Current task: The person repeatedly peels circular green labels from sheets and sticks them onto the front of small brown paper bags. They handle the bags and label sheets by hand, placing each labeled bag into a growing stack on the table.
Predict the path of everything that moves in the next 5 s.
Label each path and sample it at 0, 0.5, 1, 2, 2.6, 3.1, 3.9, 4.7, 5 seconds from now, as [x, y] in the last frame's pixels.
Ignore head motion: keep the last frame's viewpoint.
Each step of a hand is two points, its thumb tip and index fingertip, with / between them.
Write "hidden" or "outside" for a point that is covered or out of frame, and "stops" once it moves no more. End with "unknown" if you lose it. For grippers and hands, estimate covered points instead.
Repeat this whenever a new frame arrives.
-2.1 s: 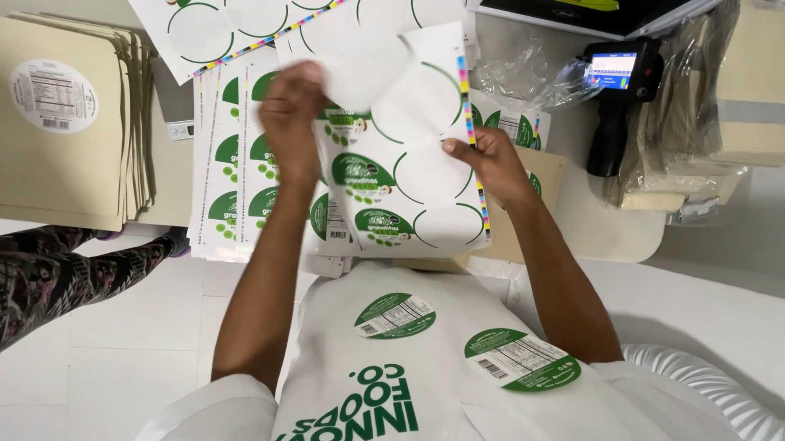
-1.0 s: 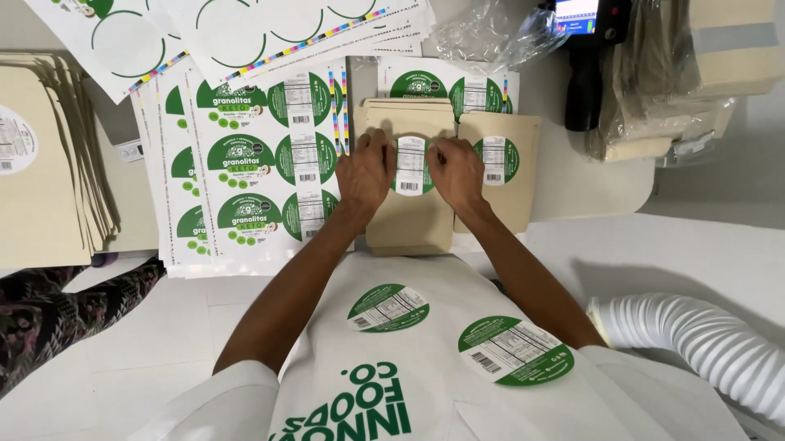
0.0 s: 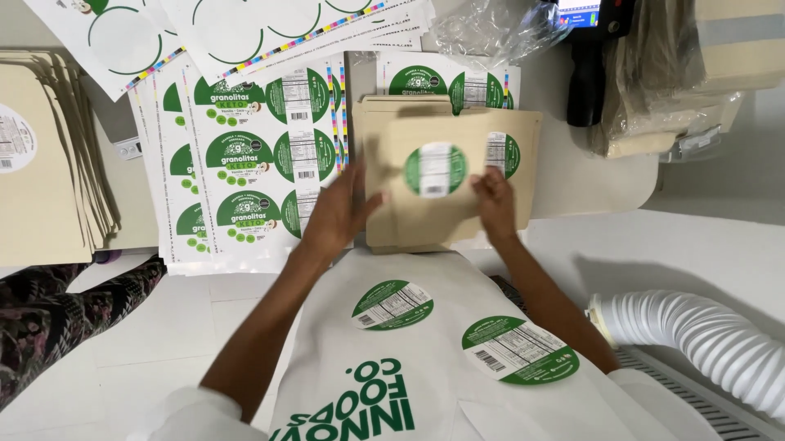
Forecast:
white label sheet: [266, 162] [266, 162] [266, 162] [266, 162] [266, 162] [266, 162] [266, 162] [298, 168] [307, 173]
round green label: [434, 169] [494, 157] [494, 157] hidden hidden hidden hidden hidden hidden
round green label: [392, 305] [400, 207] [407, 164] [496, 154] [498, 154] [498, 154] [498, 154] hidden hidden
round green label: [520, 350] [520, 350] [520, 350] [520, 350] [417, 180] [404, 160] [454, 164] [502, 162] [502, 162]
round green label: [304, 212] [304, 212] [304, 212] [304, 212] [304, 212] [304, 212] hidden [351, 196] [357, 200]
round green label: [304, 156] [304, 156] [304, 156] [304, 156] [304, 156] [304, 156] [304, 156] [332, 152] [341, 158]
round green label: [297, 96] [297, 96] [297, 96] [297, 96] [297, 96] [297, 96] [297, 96] [312, 103] [322, 110]
small brown paper bag: [435, 186] [497, 172] [497, 172] hidden hidden hidden hidden hidden hidden
small brown paper bag: hidden [407, 178] [407, 178] [496, 169] [499, 163] [499, 163] [499, 163] hidden hidden
small brown paper bag: hidden hidden hidden [408, 176] [408, 176] [408, 176] [455, 172] [501, 176] [501, 176]
left hand: [388, 197]/[367, 171] [372, 190]/[369, 187] [384, 146]/[379, 151] [522, 313]/[506, 313] [395, 158]/[394, 153] [389, 140]/[380, 137] [353, 195]/[347, 155] [371, 223]/[363, 207] [359, 219]/[359, 216]
right hand: [476, 180]/[476, 174] [466, 156]/[443, 180] [424, 139]/[433, 154] [530, 174]/[532, 169] [444, 154]/[443, 174] [426, 137]/[435, 150] [502, 176]/[505, 165] [368, 210]/[357, 206] [376, 218]/[367, 214]

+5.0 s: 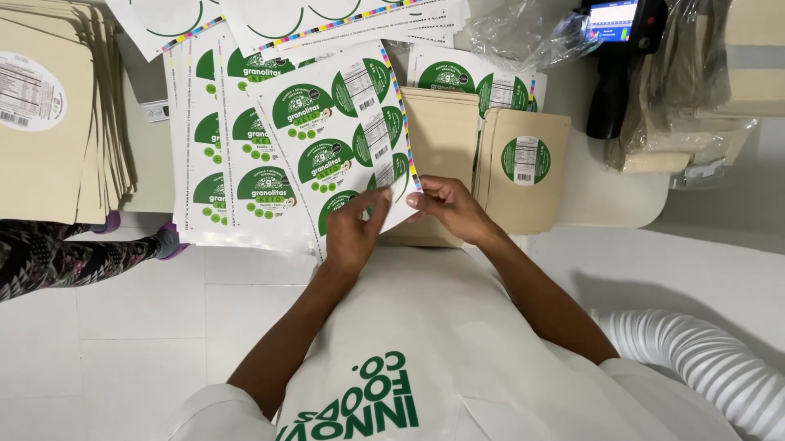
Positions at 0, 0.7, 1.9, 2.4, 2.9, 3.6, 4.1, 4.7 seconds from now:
white label sheet: [340, 147] [372, 122] [421, 126] [427, 133] [374, 26] [343, 11] stops
round green label: [385, 180] [529, 325] stops
round green label: [377, 135] [408, 126] [388, 284] stops
round green label: [361, 87] [396, 64] [455, 64] [455, 77] [231, 38] [437, 168] [429, 154] [438, 164]
left hand: [387, 197]/[387, 195] [450, 219]/[447, 188] [414, 171]/[413, 132] [438, 111]/[446, 98] [193, 69]/[190, 54] [422, 144]/[409, 153] [411, 128]/[400, 114] [419, 128]/[412, 116]
right hand: [405, 197]/[395, 194] [429, 155]/[425, 140] [466, 118]/[463, 96] [447, 124]/[438, 106] [433, 34]/[443, 13] [464, 151]/[459, 174] [450, 138]/[464, 145] [472, 181]/[480, 180]

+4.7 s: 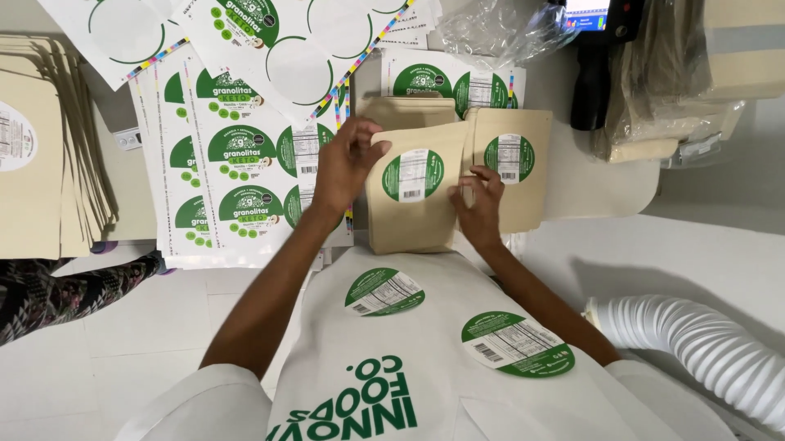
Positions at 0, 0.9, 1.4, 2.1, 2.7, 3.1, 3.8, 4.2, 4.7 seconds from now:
white label sheet: [300, 31] [300, 31] [300, 31] [300, 31] [300, 31] [300, 31] [300, 31] [299, 18] [269, 32]
round green label: [516, 344] [516, 344] [516, 344] [504, 353] [411, 171] [407, 164] [445, 160] [525, 151] [522, 152]
round green label: [384, 292] [404, 171] [398, 162] [512, 158] [508, 156] [508, 156] [508, 156] hidden hidden
round green label: [412, 175] [503, 157] [503, 157] hidden hidden hidden hidden hidden hidden
small brown paper bag: [413, 190] [505, 170] [505, 170] hidden hidden hidden hidden hidden hidden
small brown paper bag: hidden [408, 182] [408, 182] [510, 172] [511, 169] [511, 169] [511, 169] hidden hidden
small brown paper bag: hidden hidden hidden [408, 178] [408, 178] [408, 178] [444, 177] [520, 166] [516, 167]
left hand: [385, 144]/[378, 133] [385, 153]/[379, 159] [380, 137]/[377, 114] [511, 334]/[503, 336] [395, 147]/[390, 146] [390, 143]/[376, 134] [366, 111]/[343, 99] [294, 83]/[255, 96] [315, 194]/[313, 141]
right hand: [449, 189]/[458, 186] [426, 148]/[434, 165] [396, 178]/[390, 157] [540, 175]/[550, 169] [438, 146]/[439, 167] [430, 142]/[444, 157] [489, 171]/[494, 160] [565, 170]/[578, 166] [537, 160]/[540, 155]

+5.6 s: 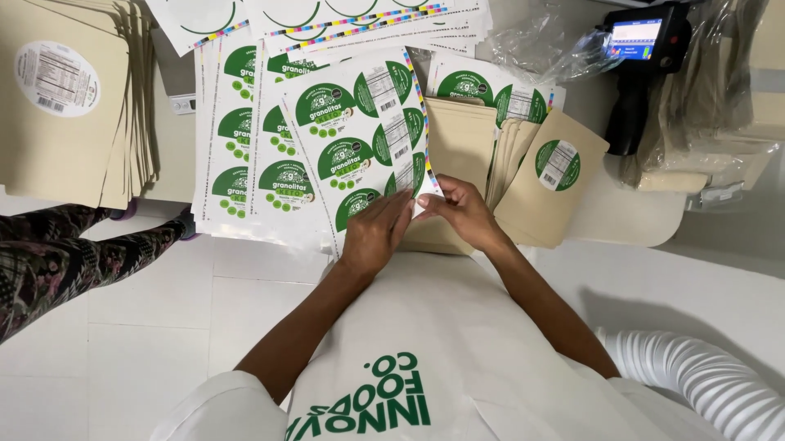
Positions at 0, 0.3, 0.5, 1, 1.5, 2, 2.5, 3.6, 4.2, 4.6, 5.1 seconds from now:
white label sheet: [362, 145] [362, 145] [382, 149] [383, 142] [414, 132] [412, 140] [436, 142] [399, 18] [353, 1] stops
round green label: [406, 178] [405, 185] [368, 147] [523, 327] stops
round green label: [399, 136] [397, 135] [410, 128] [412, 135] [432, 141] [398, 133] [379, 283] stops
round green label: [383, 88] [382, 89] [382, 83] [397, 78] [446, 71] [435, 62] [473, 87] [263, 38] [453, 175] [451, 159] [449, 155]
left hand: [414, 206]/[415, 192] [385, 185]/[391, 181] [346, 159]/[354, 156] [441, 172]/[438, 148] [443, 174]/[445, 160] [370, 138]/[376, 134] [408, 225]/[405, 188] [218, 69]/[225, 61] [440, 159]/[429, 164] [437, 142]/[431, 143] [424, 129]/[426, 110]
right hand: [418, 198]/[414, 192] [429, 201]/[422, 195] [461, 200]/[456, 192] [437, 160]/[432, 152] [447, 169]/[441, 159] [462, 176]/[455, 167] [467, 129]/[467, 116] [451, 16]/[453, 22] [479, 159]/[471, 177] [471, 142]/[473, 154] [428, 203]/[419, 180]

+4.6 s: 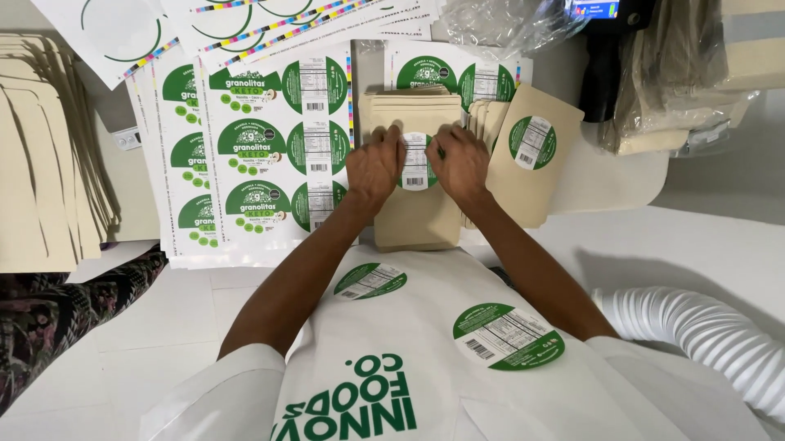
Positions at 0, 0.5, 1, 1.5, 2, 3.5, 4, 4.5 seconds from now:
round green label: [509, 337] [509, 337] [509, 337] [509, 337] [509, 337] [424, 182] [416, 161] [415, 160]
round green label: [370, 282] [370, 282] [372, 283] [404, 184] [412, 161] [511, 144] stops
round green label: [416, 160] [412, 158] [500, 145] [513, 143] [513, 143] hidden hidden hidden
small brown paper bag: [416, 179] [416, 179] [502, 161] [513, 160] [513, 160] hidden hidden hidden
left hand: [400, 143]/[395, 143] [385, 130]/[384, 110] [375, 248]/[367, 255] [385, 157]/[381, 155] [396, 135]/[389, 133] [405, 161]/[401, 160] [400, 142]/[397, 134] [388, 129]/[390, 111]
right hand: [435, 138]/[440, 150] [400, 207]/[388, 184] [544, 165]/[545, 155] [437, 152]/[426, 167] [428, 133]/[440, 147] [458, 155]/[448, 169] [435, 142]/[443, 158] [392, 206]/[380, 179]

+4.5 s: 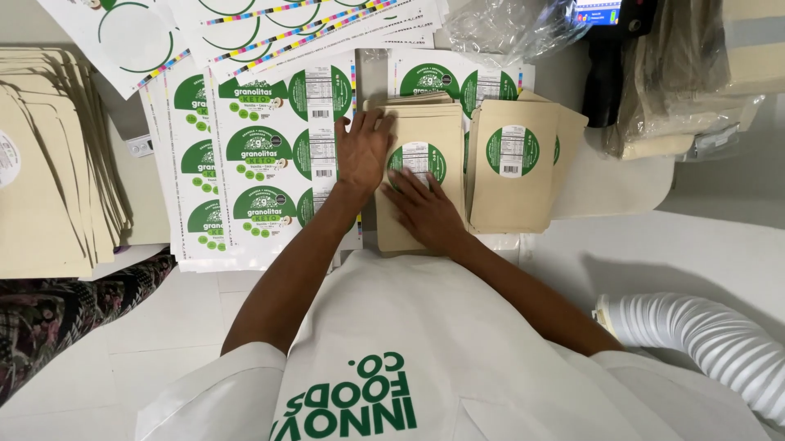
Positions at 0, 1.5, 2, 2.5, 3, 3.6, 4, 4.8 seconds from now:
white label sheet: [287, 153] [289, 163] [315, 185] [361, 150] [366, 158] [403, 148] [401, 160] [373, 122]
round green label: [416, 167] [507, 165] stops
round green label: [314, 208] [326, 213] [362, 216] [369, 215] [470, 361] stops
round green label: [319, 153] [325, 154] [357, 165] [401, 134] [402, 148] [355, 203] [369, 290] [369, 290]
round green label: [320, 93] [314, 100] [330, 124] [368, 77] [384, 87] [439, 87] [431, 95] [236, 48]
left hand: [390, 136]/[392, 118] [345, 239]/[347, 233] [376, 237]/[376, 227] [351, 208]/[346, 224] [419, 189]/[411, 158] [337, 221]/[345, 222] [389, 216]/[397, 178] [200, 79]/[201, 66]
right hand: [394, 212]/[382, 185] [488, 180]/[483, 178] [380, 235]/[371, 227] [456, 217]/[449, 208] [420, 189]/[414, 168] [465, 181]/[459, 171] [446, 136]/[448, 119] [430, 102]/[429, 79]

